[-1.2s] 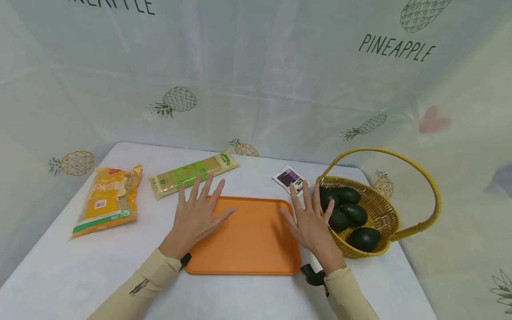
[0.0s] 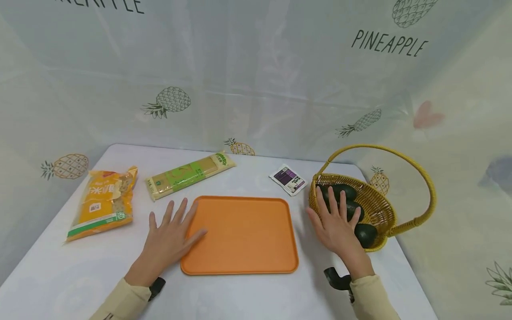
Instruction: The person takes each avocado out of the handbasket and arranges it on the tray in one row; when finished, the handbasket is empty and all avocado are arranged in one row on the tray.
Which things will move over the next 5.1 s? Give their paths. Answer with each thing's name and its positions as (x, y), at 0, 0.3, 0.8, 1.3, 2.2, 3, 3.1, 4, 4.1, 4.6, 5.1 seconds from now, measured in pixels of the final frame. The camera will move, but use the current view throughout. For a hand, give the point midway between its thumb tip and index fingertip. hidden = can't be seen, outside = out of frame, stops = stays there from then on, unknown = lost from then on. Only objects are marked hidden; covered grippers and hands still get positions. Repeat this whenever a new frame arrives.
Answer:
dark green avocado: (354, 212) (354, 212) (354, 212) (354, 212) (354, 212) (347, 206) (347, 206) (352, 207) (353, 208) (352, 201) (337, 198)
left hand: (200, 220) (196, 224) (192, 233) (188, 233) (187, 234) unknown
right hand: (317, 201) (328, 201) (347, 206) (350, 211) (354, 201) (356, 205) (355, 206) (356, 207) (357, 207) (353, 199) (337, 194)

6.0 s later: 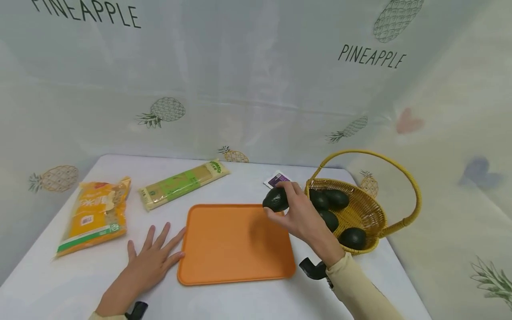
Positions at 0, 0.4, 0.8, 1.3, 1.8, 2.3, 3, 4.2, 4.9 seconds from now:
dark green avocado: (276, 199) (247, 200) (220, 218) (203, 231) (193, 233) (193, 230) (194, 226) stops
right hand: (273, 200) (242, 203) (213, 222) (197, 235) (188, 238) (185, 235) (225, 219) (281, 205) (325, 199)

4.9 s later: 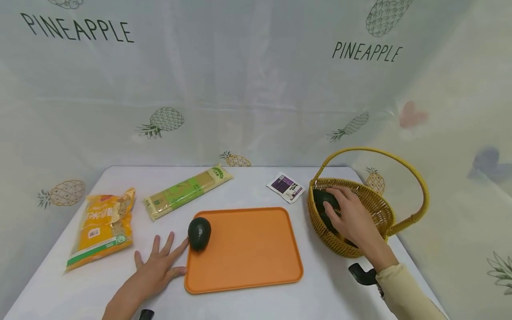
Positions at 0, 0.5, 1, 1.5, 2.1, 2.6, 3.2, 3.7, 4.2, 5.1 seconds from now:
dark green avocado: (330, 220) (330, 220) (331, 218) (334, 217) (336, 205) (333, 197) (314, 198) (293, 200) (269, 199) (236, 217)
right hand: (329, 199) (338, 204) (336, 225) (336, 226) (339, 209) (337, 196) (315, 202) (294, 204) (270, 204) (237, 223)

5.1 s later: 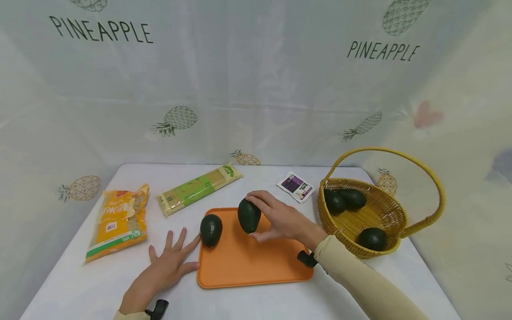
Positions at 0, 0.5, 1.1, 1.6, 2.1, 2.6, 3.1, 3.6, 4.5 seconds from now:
dark green avocado: (249, 215) (237, 222) (233, 228) stops
right hand: (249, 220) (235, 228) (230, 232) (228, 232) (229, 236) (233, 234) (248, 226) (261, 216) (286, 209)

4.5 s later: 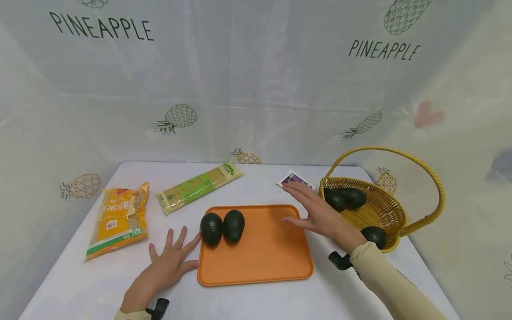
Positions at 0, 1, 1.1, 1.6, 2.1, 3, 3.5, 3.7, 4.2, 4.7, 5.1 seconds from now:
right hand: (286, 207) (324, 192) (328, 191) (340, 190) (348, 193) (330, 202) (330, 201) (331, 201) (333, 195) (336, 193) (330, 193)

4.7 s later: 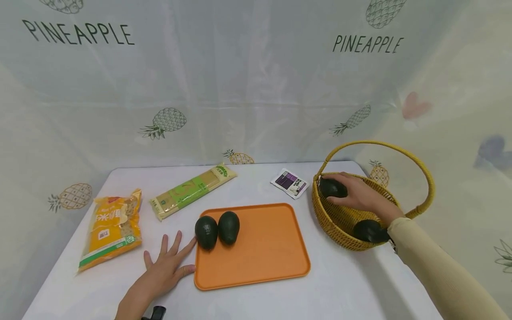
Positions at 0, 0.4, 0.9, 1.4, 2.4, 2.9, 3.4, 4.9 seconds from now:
dark green avocado: (332, 188) (326, 188) (319, 189) (311, 190) (278, 205) (268, 210) (257, 219) (249, 226)
right hand: (329, 189) (323, 189) (316, 191) (308, 193) (274, 209) (262, 213) (250, 221) (242, 229)

